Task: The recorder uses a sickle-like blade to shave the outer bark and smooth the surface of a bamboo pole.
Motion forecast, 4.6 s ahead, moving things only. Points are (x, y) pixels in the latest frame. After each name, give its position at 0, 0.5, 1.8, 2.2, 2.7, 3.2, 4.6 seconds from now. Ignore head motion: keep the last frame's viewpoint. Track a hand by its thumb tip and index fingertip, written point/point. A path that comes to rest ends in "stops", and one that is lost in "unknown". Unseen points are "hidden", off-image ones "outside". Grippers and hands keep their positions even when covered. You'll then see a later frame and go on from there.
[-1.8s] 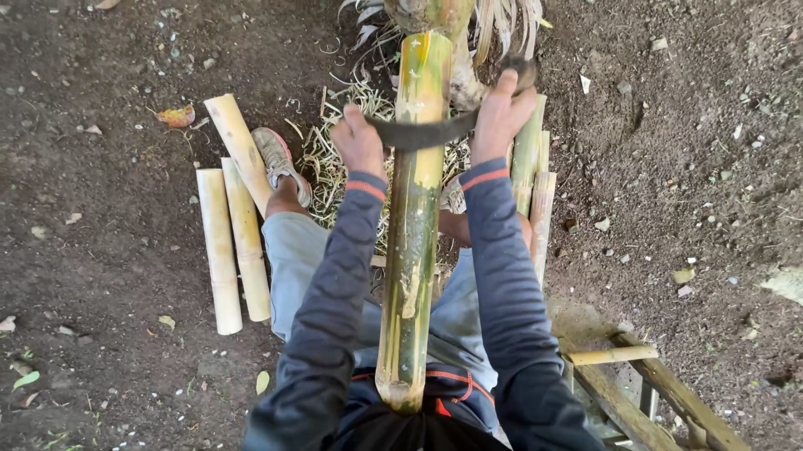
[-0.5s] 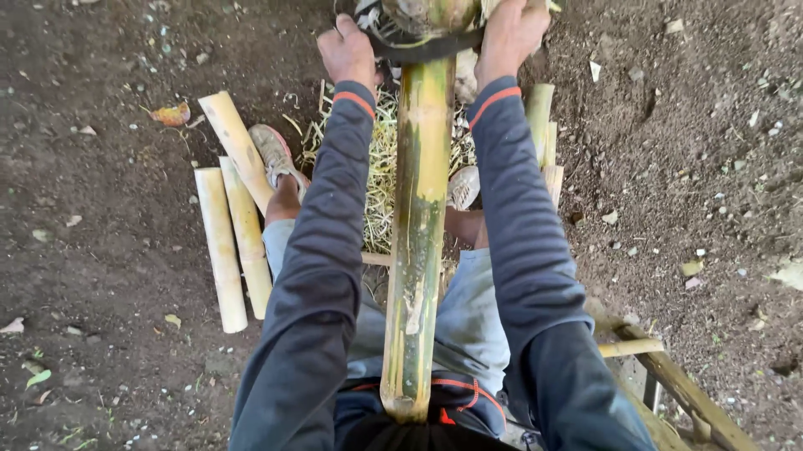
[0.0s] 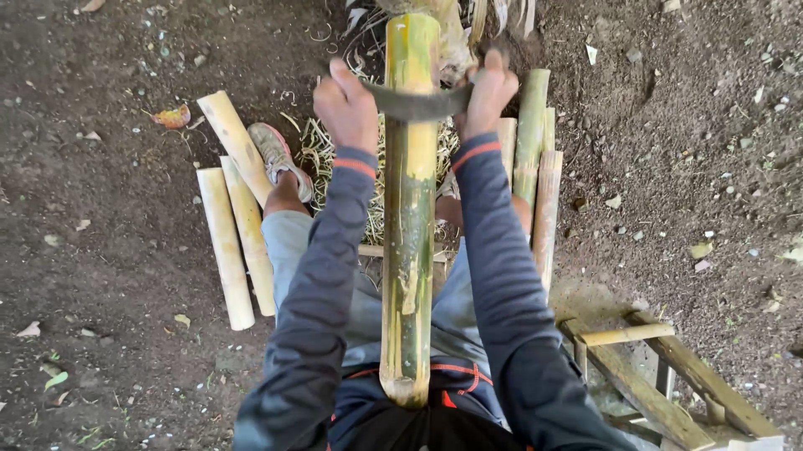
curved sickle blade: (419, 108) (414, 154) (408, 142) (412, 105) (413, 83) (410, 127) (417, 35)
left hand: (336, 59)/(353, 94) (333, 124)/(353, 153) (334, 126)/(348, 145) (332, 82)/(348, 101) (330, 68)/(349, 86) (325, 102)/(345, 123) (331, 12)/(342, 29)
right hand: (495, 49)/(494, 56) (498, 75)/(491, 83) (485, 63)/(484, 67) (494, 30)/(498, 36) outside/(507, 2) (497, 43)/(498, 44) outside

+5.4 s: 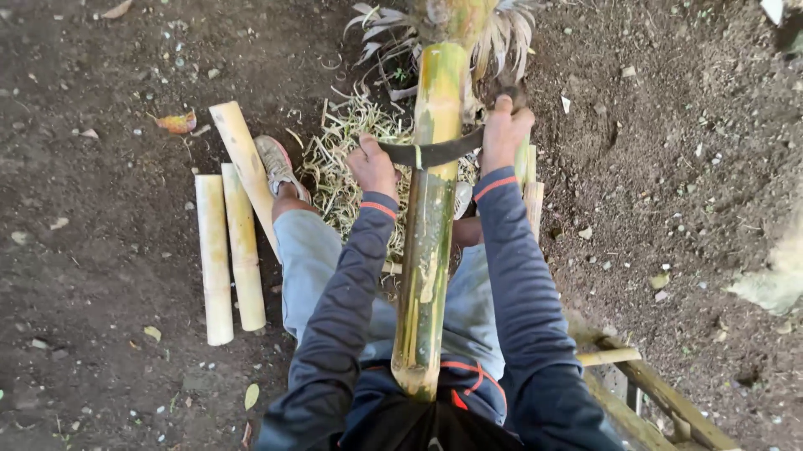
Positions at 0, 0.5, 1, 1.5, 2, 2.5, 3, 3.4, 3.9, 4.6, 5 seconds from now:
curved sickle blade: (437, 154) (425, 168) (423, 144) (429, 130) (426, 110) (470, 176) (478, 199) (487, 150) (498, 158) (484, 152) (566, 174)
long partly shaved green bamboo pole: (429, 223) (429, 223) (429, 223) (429, 223) (429, 223) (429, 228) (427, 223) (452, 199) (456, 223) (416, 203) (412, 218)
left hand: (362, 131)/(381, 152) (352, 149)/(368, 171) (347, 129)/(361, 144) (357, 106)/(368, 123) (353, 91)/(368, 110) (421, 228)/(451, 220) (434, 230)/(460, 244) (466, 232)/(475, 238) (474, 233)/(475, 232) (437, 236)/(441, 234) (428, 257)/(430, 249)
right hand: (507, 92)/(507, 99) (500, 101)/(499, 109) (499, 74)/(499, 78) (507, 66)/(512, 70) (504, 45)/(508, 49) (555, 143)/(545, 141) (562, 165)/(548, 163) (579, 118)/(559, 123) (583, 113)/(565, 117) (536, 134)/(529, 132) (663, 146)/(668, 137)

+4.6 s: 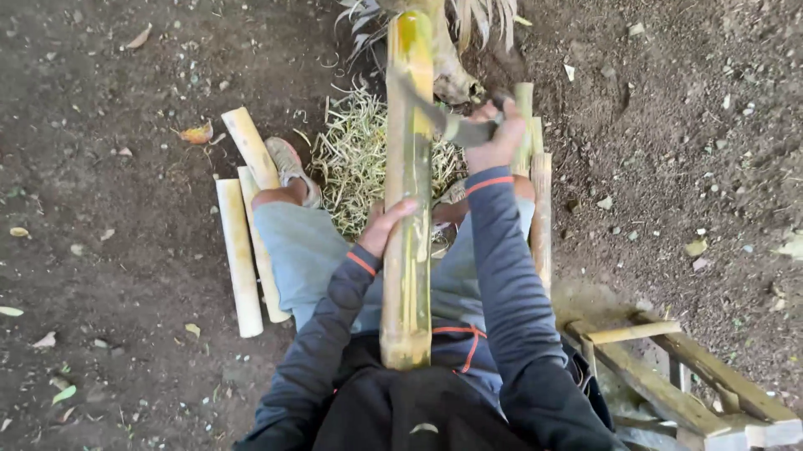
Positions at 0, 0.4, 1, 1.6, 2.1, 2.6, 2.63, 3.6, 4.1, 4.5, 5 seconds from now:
curved sickle blade: (462, 130) (547, 140) (416, 169) (405, 169) (409, 110) (406, 159) (406, 159) (411, 123) (412, 109) (412, 99) (412, 73)
long partly shaved green bamboo pole: (408, 192) (406, 209) (403, 180) stops
left hand: (412, 208)/(421, 210) (406, 230)/(414, 227) (345, 140)/(363, 157) (334, 141)/(354, 161) (338, 69)/(353, 90) (337, 130)/(350, 146) (338, 130)/(350, 145) (341, 84)/(349, 97) (337, 62)/(350, 76) (336, 63)/(354, 83) (338, 43)/(348, 61)
right hand: (510, 104)/(503, 104) (638, 92)/(644, 85) (499, 115)/(487, 116) (471, 119)/(468, 127) (479, 66)/(471, 76) (472, 106)/(468, 115) (473, 105)/(468, 114) (484, 71)/(476, 79) (488, 56)/(484, 67) (487, 46)/(479, 61) (486, 17)/(480, 36)

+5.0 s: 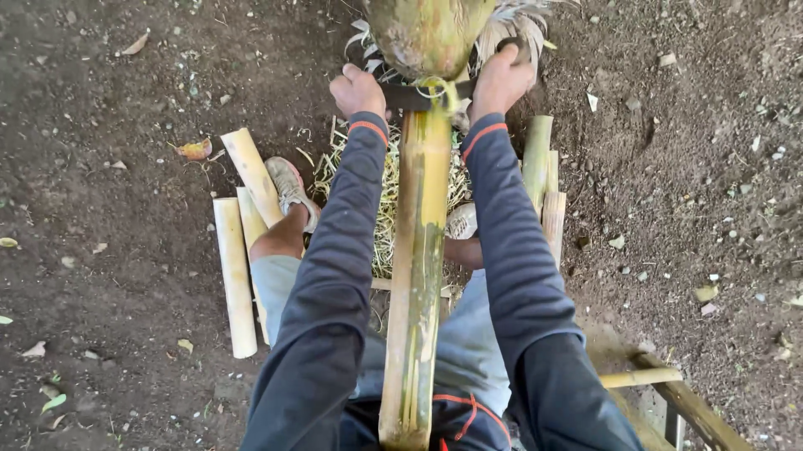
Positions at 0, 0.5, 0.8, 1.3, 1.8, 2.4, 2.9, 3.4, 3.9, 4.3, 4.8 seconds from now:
curved sickle blade: (427, 96) (424, 118) (421, 127) (425, 71) (430, 118) (432, 78) (434, 113) (435, 89) (435, 97) (423, 197) (426, 173)
left hand: (345, 61)/(356, 76) (341, 82)/(353, 94) (341, 97)/(354, 109) (342, 52)/(352, 66) (350, 74)/(367, 95) (351, 41)/(359, 58) (351, 67)/(366, 86) (352, 42)/(361, 61) (353, 60)/(361, 76) (343, 168)/(362, 182) (344, 147)/(356, 157)
right hand: (515, 42)/(505, 58) (507, 58)/(499, 67) (503, 67)/(499, 74) (504, 15)/(495, 32) (511, 73)/(505, 81) (503, 34)/(494, 45) (507, 68)/(506, 74) (503, 50)/(501, 56) (510, 53)/(501, 61) (499, 132)/(492, 136) (501, 110)/(497, 115)

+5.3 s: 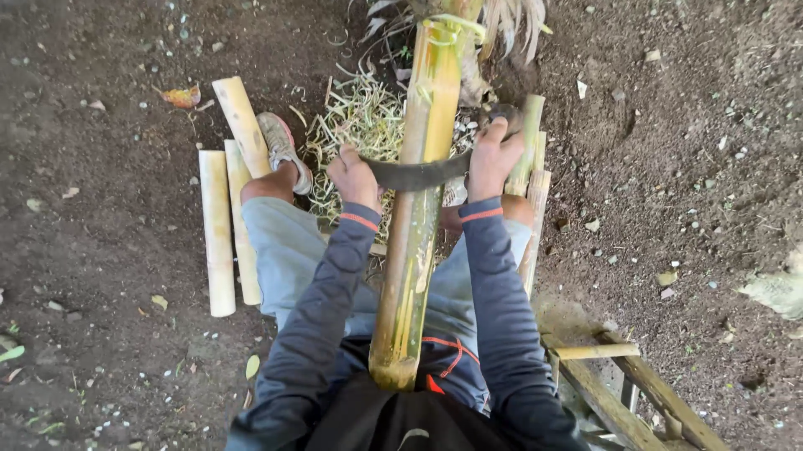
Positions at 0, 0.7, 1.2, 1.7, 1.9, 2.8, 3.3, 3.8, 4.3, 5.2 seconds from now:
curved sickle blade: (422, 175) (431, 96) (422, 159) (438, 103) (436, 116) (432, 123) (440, 114) (435, 109) (443, 56) (450, 50)
left hand: (346, 142)/(357, 157) (354, 72)/(364, 83) (350, 133)/(358, 145) (361, 65)/(376, 82) (361, 77)/(371, 87) (351, 94)/(364, 106) (359, 83)/(375, 104) (357, 84)/(365, 93) (367, 34)/(373, 46) (366, 11)/(378, 30)
right hand: (501, 114)/(494, 120) (516, 41)/(515, 47) (503, 95)/(508, 98) (523, 42)/(523, 51) (527, 57)/(525, 64) (520, 57)/(524, 59) (525, 58)/(526, 62) (520, 39)/(522, 47) outside/(533, 12) outside/(532, 8)

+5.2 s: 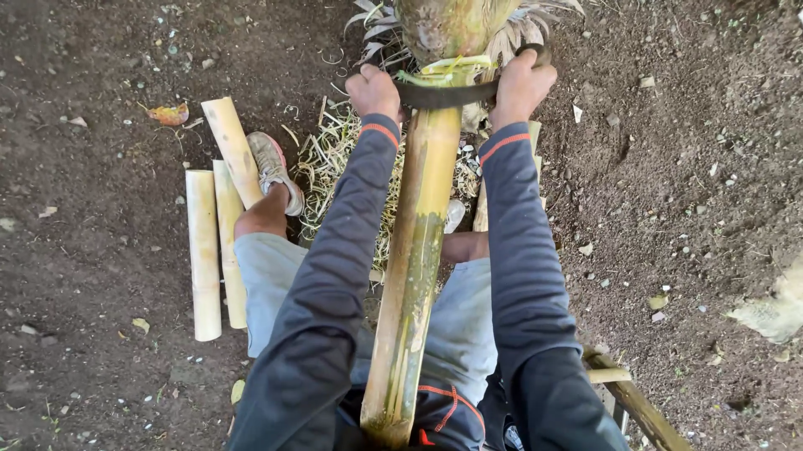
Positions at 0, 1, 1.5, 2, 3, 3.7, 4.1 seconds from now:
curved sickle blade: (447, 96) (503, 215) (497, 230) (495, 241) (484, 255) (455, 222) (425, 221)
long partly shaved green bamboo pole: (414, 256) (434, 339) (438, 359) (448, 349) (454, 300) stops
left hand: (363, 59)/(375, 75) (418, 291)/(422, 272) (413, 298)/(420, 284) (434, 287)/(424, 257) (397, 64)/(399, 70) (359, 170)/(372, 188) (360, 188)/(374, 210)
right hand: (532, 50)/(528, 59) (547, 220)/(540, 215) (551, 227)/(540, 227) (548, 229)/(532, 230) (535, 220)/(516, 214) (522, 200)/(510, 198) (498, 174)/(491, 176)

